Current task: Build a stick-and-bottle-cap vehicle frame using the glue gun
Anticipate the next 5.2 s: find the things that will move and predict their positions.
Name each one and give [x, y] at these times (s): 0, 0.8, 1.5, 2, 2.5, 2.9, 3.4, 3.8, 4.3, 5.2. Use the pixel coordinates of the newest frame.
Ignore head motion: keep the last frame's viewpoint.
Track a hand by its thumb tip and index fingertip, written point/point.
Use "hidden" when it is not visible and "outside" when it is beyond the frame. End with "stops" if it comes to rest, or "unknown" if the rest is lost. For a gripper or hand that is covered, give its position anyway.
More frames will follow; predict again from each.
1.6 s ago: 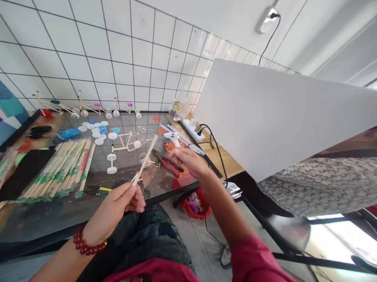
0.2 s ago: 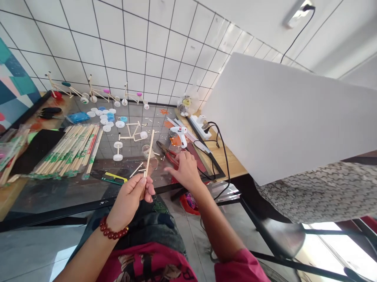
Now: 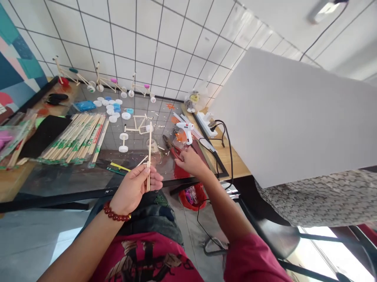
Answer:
red-handled pliers: [174, 150] [168, 177] [166, 172] [167, 156] [164, 147] [161, 151] stops
wooden stick: [150, 155] [148, 151] [162, 152] [163, 138] [160, 133] [156, 137] [156, 140] stops
short wooden stick: [147, 179] [140, 171] [149, 165] [154, 146] [150, 141] [145, 146] [147, 148] [145, 152] [150, 148] [148, 148]
left hand: [156, 169]/[155, 173] [150, 167]/[150, 169] [157, 168]/[154, 175] [157, 148]/[154, 158] [156, 142]/[150, 150] [154, 144]/[151, 148] [152, 146]/[152, 149] [153, 148]/[154, 150] [154, 147]/[156, 150] [152, 148]/[153, 150]
right hand: [176, 162]/[180, 162] [189, 204]/[167, 188] [188, 193]/[175, 184] [169, 169]/[171, 167] [167, 163]/[166, 157] [168, 165]/[165, 160] [168, 167]/[167, 163] [169, 167]/[166, 163] [170, 167]/[165, 164] [167, 167]/[164, 162]

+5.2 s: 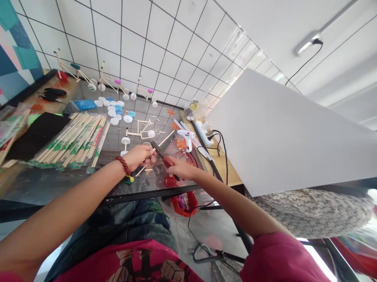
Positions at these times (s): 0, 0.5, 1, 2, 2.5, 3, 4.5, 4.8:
red-handled pliers: [165, 159] [165, 159] [165, 159] [167, 159] [166, 155] [170, 154] [178, 165] [178, 165]
wooden stick: [160, 146] [160, 143] [160, 145] [150, 139] [144, 135] [142, 146] stops
short wooden stick: [151, 153] [152, 150] hidden hidden [142, 135] [140, 147] stops
right hand: [170, 173]/[167, 168] [169, 174]/[166, 167] [168, 172]/[167, 166] [166, 172]/[166, 166] [166, 164]/[170, 157] [168, 159]/[175, 155] [140, 157]/[151, 135] [148, 154]/[150, 135]

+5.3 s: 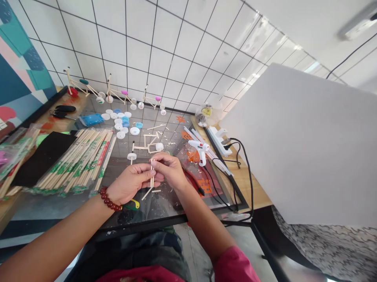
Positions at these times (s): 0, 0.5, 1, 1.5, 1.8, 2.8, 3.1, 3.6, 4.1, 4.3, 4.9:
wooden stick: [153, 174] [147, 163] [146, 164] [101, 152] [99, 156] [152, 175] [153, 165] [155, 168] [151, 169] [149, 167] [149, 166]
short wooden stick: [151, 174] [145, 164] [144, 165] [99, 153] [97, 158] [152, 176] [153, 167] [156, 170] [153, 169] [151, 170] [150, 181]
left hand: [161, 172]/[160, 172] [154, 165]/[151, 160] [152, 162]/[152, 162] [99, 154]/[104, 154] [100, 159]/[107, 158] [135, 174]/[145, 170] [139, 171]/[142, 163] [145, 171]/[144, 182] [151, 177]/[151, 187] [150, 173]/[150, 183] [150, 171]/[151, 183]
right hand: [150, 163]/[151, 163] [144, 183]/[152, 150] [145, 187]/[150, 154] [155, 167]/[152, 165] [152, 169]/[150, 166] [161, 173]/[158, 182] [167, 163]/[166, 178] [157, 161]/[157, 174] [149, 169]/[153, 177] [149, 168]/[151, 173] [157, 176]/[147, 180]

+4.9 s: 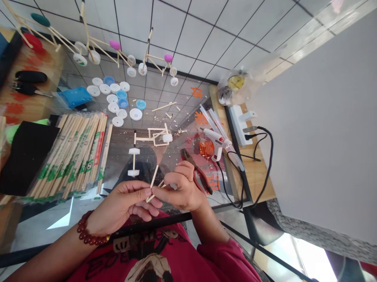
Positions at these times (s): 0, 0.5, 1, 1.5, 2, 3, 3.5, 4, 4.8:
wooden stick: [154, 176] [149, 177] [156, 187] [159, 184] [163, 185] [164, 186] [144, 204] [154, 167] [155, 164]
short wooden stick: [156, 192] [158, 182] [158, 188] [161, 185] [165, 186] [166, 187] [144, 207] [154, 170] [156, 178]
left hand: [156, 190]/[157, 196] [157, 191]/[157, 190] [164, 200]/[164, 201] [161, 202]/[163, 208] [162, 202]/[162, 207] [159, 199]/[156, 216] [132, 212]/[120, 234] [116, 183]/[112, 186] [133, 173]/[128, 142]
right hand: [163, 184]/[152, 192] [162, 182]/[155, 173] [152, 184]/[152, 191] [154, 184]/[158, 188] [157, 185]/[164, 190] [163, 180]/[165, 187] [151, 205]/[150, 202] [167, 168]/[164, 171] [213, 160]/[219, 162]

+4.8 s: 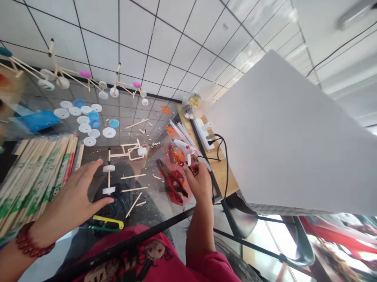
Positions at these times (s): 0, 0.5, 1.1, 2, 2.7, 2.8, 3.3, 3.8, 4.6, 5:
white hot glue gun: [186, 149] [170, 156] [140, 171] [134, 170] [134, 171] [133, 173] [133, 172] [136, 171] [142, 170] [178, 150]

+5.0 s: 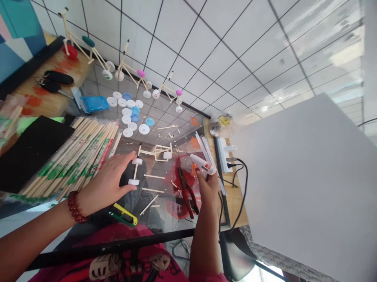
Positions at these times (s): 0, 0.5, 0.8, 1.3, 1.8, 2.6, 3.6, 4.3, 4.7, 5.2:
wooden stick: [154, 177] [154, 177] [153, 177] [149, 169] [146, 167] [146, 169] [146, 170] stops
right hand: [197, 171]/[204, 165] [206, 179]/[218, 177] [161, 181]/[157, 179] [158, 173]/[151, 170] [156, 170]/[148, 167] [153, 170]/[148, 168] [152, 175]/[152, 168] [158, 179]/[159, 175] [197, 179]/[210, 177] [199, 173]/[201, 170]

